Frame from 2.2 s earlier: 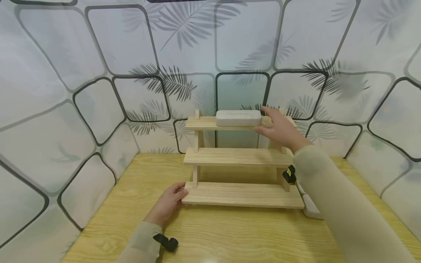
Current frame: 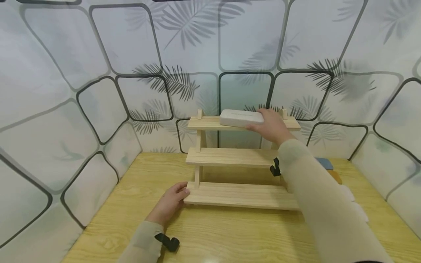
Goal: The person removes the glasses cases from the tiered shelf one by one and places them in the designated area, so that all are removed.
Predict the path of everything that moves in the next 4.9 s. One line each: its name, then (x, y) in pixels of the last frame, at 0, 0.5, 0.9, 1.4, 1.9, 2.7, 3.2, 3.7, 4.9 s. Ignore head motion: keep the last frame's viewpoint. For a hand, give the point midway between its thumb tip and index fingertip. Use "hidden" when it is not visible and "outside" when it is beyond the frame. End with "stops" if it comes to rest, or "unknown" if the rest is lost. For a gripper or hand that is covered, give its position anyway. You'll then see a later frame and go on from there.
white glasses case: (242, 118) (247, 119) (254, 120) (265, 124) (278, 135) (307, 159) (318, 179) (333, 203) (349, 231)
right hand: (251, 118) (257, 120) (263, 121) (274, 125) (289, 135) (318, 159) (327, 178) (343, 201) (360, 229)

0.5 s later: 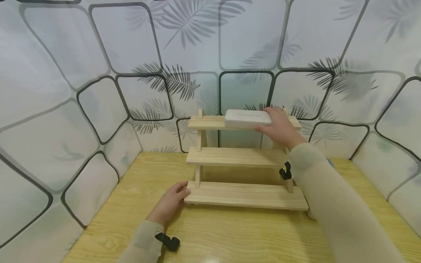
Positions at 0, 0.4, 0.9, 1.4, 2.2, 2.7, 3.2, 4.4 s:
white glasses case: (248, 118) (254, 120) (265, 123) (279, 134) (308, 159) (319, 179) (334, 203) (350, 231)
right hand: (257, 120) (263, 120) (274, 124) (290, 135) (318, 159) (328, 177) (344, 201) (361, 229)

